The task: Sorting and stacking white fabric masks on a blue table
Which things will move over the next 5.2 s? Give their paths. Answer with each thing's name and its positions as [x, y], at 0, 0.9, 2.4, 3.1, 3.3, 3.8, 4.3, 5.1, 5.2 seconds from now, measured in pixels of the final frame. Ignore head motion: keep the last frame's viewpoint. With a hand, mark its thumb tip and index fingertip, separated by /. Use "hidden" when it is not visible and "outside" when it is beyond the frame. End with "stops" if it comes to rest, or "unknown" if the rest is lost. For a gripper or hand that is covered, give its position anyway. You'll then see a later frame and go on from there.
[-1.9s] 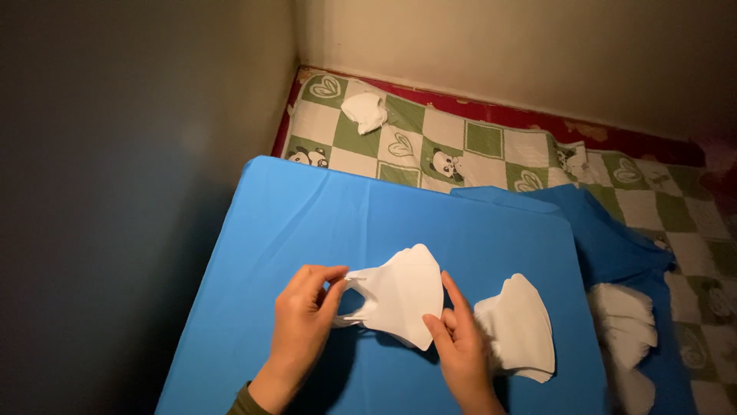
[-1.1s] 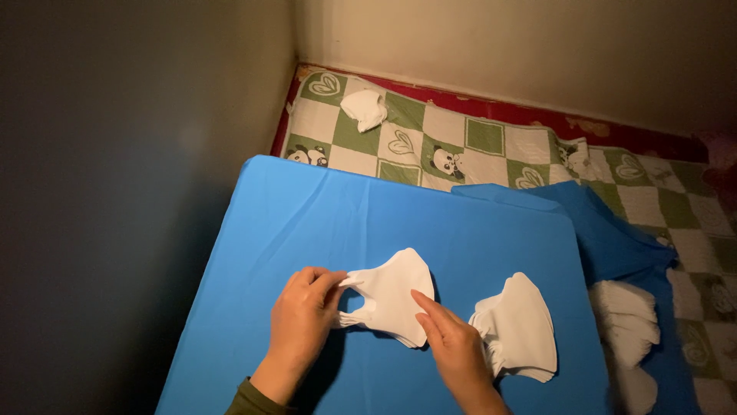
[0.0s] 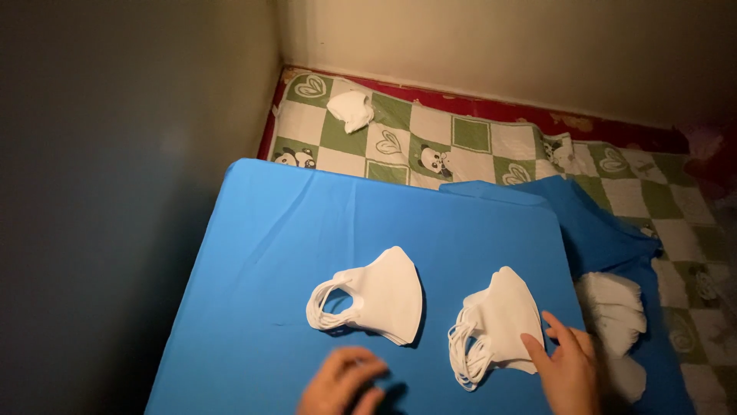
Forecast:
white fabric mask: [508, 316] [509, 316] [391, 296] [384, 296] stops
left hand: [377, 390]/[382, 371] [403, 393]/[397, 399] [334, 289]/[336, 278] [323, 301]/[327, 279] [320, 301]/[326, 282] [329, 300]/[327, 276] [369, 384]/[375, 366] [407, 406]/[403, 414] [408, 405]/[403, 413]
right hand: [525, 341]/[548, 317] [518, 343]/[538, 323] [421, 322]/[429, 283] [412, 319]/[412, 289] [411, 320]/[411, 290] [416, 325]/[414, 293] [524, 342]/[545, 318] [523, 344]/[544, 325] [534, 344]/[545, 335]

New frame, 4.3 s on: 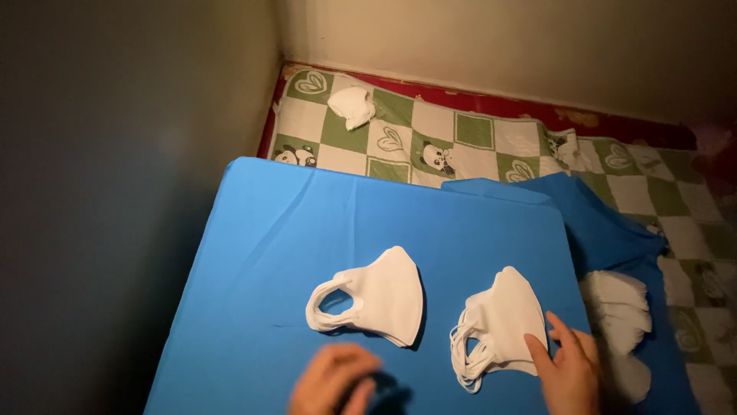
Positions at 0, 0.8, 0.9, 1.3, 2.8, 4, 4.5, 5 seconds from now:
white fabric mask: [509, 317] [514, 320] [522, 321] [514, 349] [378, 298] [387, 294] stops
left hand: [371, 385]/[377, 368] [409, 407]/[406, 414] [410, 406]/[405, 414] [415, 401]/[410, 353] [329, 298]/[332, 282] [403, 409]/[411, 402] stops
right hand: [528, 343]/[550, 319] [527, 345]/[548, 325] [538, 345]/[549, 336] [542, 375]/[541, 361] [411, 321]/[410, 292] [523, 342]/[548, 317] [519, 340]/[539, 318] [517, 339]/[535, 315]

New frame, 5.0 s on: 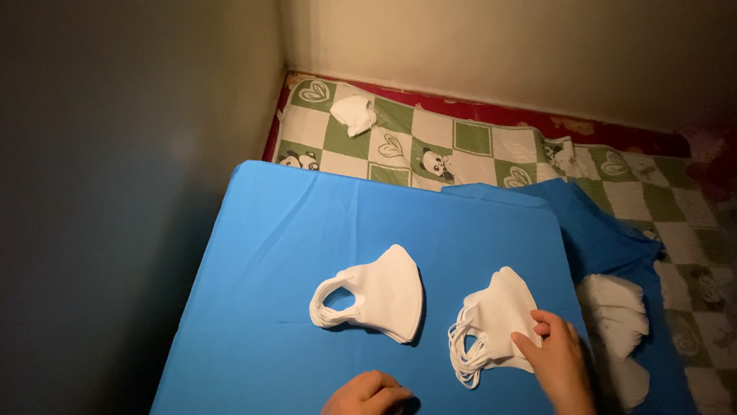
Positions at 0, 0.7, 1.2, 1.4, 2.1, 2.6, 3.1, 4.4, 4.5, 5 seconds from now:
white fabric mask: [506, 315] [509, 321] [487, 342] [443, 325] [374, 292] [373, 295] [382, 285] [382, 285] [382, 285] hidden
white fabric mask: hidden hidden hidden hidden [504, 320] [504, 320] [504, 320] [491, 340] [478, 334] [393, 295]
left hand: [399, 412]/[408, 402] [398, 414]/[409, 400] [420, 375]/[400, 291] [380, 332]/[385, 300] [329, 290]/[330, 276] [328, 297]/[330, 282] [378, 380]/[379, 360] [421, 365]/[404, 286] [414, 360]/[402, 285] [342, 288]/[348, 275]
right hand: [517, 341]/[534, 318] [531, 339]/[544, 311] [529, 375]/[541, 328] [487, 351]/[506, 301] [417, 321]/[420, 289] [412, 321]/[406, 297] [522, 339]/[527, 319] [532, 361]/[534, 340] [517, 356]/[519, 334] [432, 322]/[445, 282]

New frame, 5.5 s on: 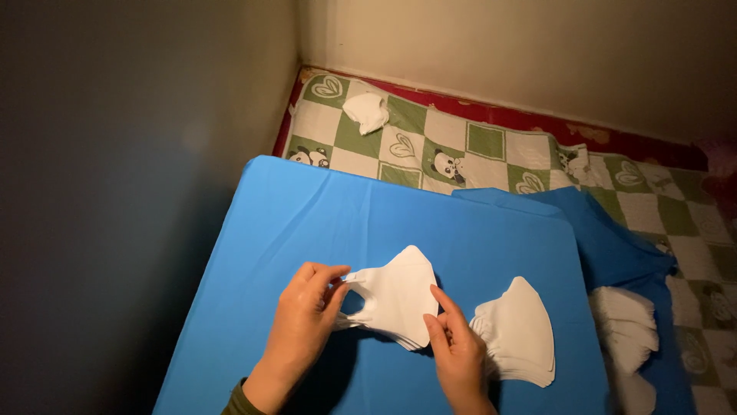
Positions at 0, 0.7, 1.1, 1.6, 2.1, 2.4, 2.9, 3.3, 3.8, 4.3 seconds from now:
white fabric mask: [400, 296] [399, 300] [422, 296] [422, 296] [422, 296] [422, 296] [422, 296] hidden hidden hidden
white fabric mask: [518, 329] [518, 329] [518, 329] [517, 328] [529, 323] [527, 350] [440, 322] [406, 297] [402, 299] [399, 301]
left hand: [347, 292]/[348, 274] [342, 295]/[347, 281] [352, 315]/[349, 278] outside outside [404, 391]/[407, 369] [358, 302]/[369, 290] [347, 286]/[350, 273] [345, 297]/[347, 278] [345, 296]/[344, 277]
right hand: [425, 323]/[434, 291] [422, 325]/[426, 299] [447, 329]/[455, 300] [531, 340]/[553, 324] [556, 346]/[566, 338] [559, 378]/[563, 361] [471, 358]/[488, 306] [433, 321]/[446, 282] [426, 322]/[425, 294] [432, 327]/[432, 296]

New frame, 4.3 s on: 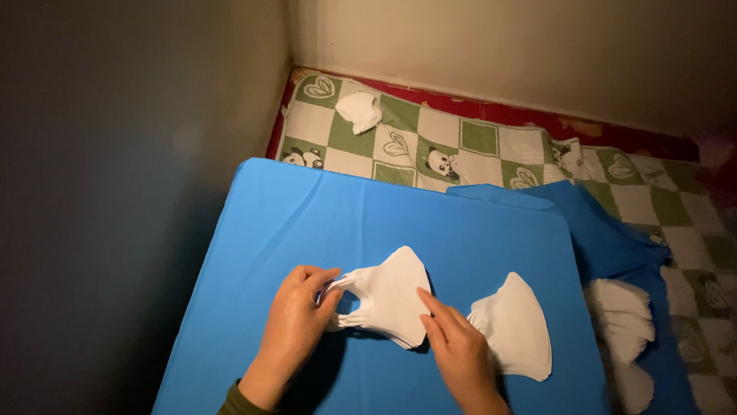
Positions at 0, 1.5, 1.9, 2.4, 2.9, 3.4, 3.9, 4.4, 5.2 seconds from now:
white fabric mask: [515, 325] [524, 323] [492, 352] [403, 305] [390, 295] [391, 296] [397, 291] stops
left hand: [338, 295]/[337, 276] [408, 401]/[408, 401] [429, 373]/[421, 312] [341, 285]/[346, 273] [341, 296]/[342, 273] [335, 291]/[340, 277] [351, 325]/[345, 282] [418, 408]/[413, 404] [414, 406]/[413, 407]
right hand: [427, 323]/[426, 291] [558, 355]/[564, 347] [533, 380]/[547, 360] [434, 332]/[443, 292] [422, 318]/[423, 287] [421, 319]/[416, 291] [508, 334]/[519, 307] [528, 343]/[551, 324] [553, 348]/[564, 341]

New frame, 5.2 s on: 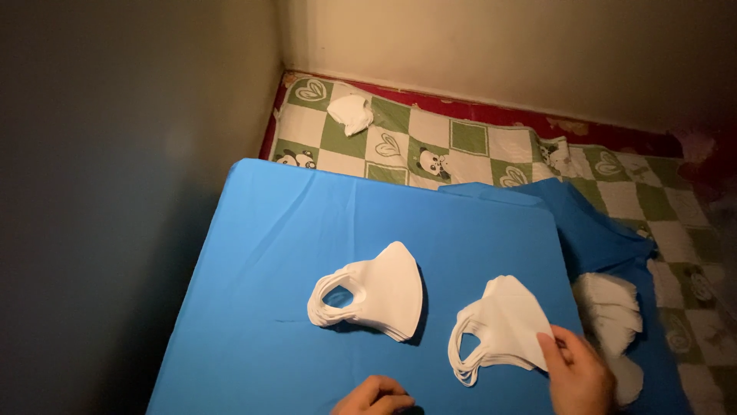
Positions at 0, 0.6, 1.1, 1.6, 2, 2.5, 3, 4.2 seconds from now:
white fabric mask: [515, 323] [449, 325] [387, 291] stops
white fabric mask: hidden hidden [498, 322] [498, 322] [498, 322] [498, 322] [498, 322] [415, 314]
left hand: [407, 403]/[406, 404] [377, 334]/[381, 306] [333, 279]/[336, 267] [330, 294]/[337, 270] [327, 288]/[330, 273] [331, 324]/[321, 284] [416, 411]/[402, 405] [355, 309]/[362, 284]
right hand: [542, 342]/[553, 335] [486, 349]/[495, 314] [416, 312]/[420, 280] [412, 312]/[410, 283] [412, 313]/[405, 286] [493, 329]/[501, 302] [519, 342]/[539, 325] [452, 335]/[461, 294]

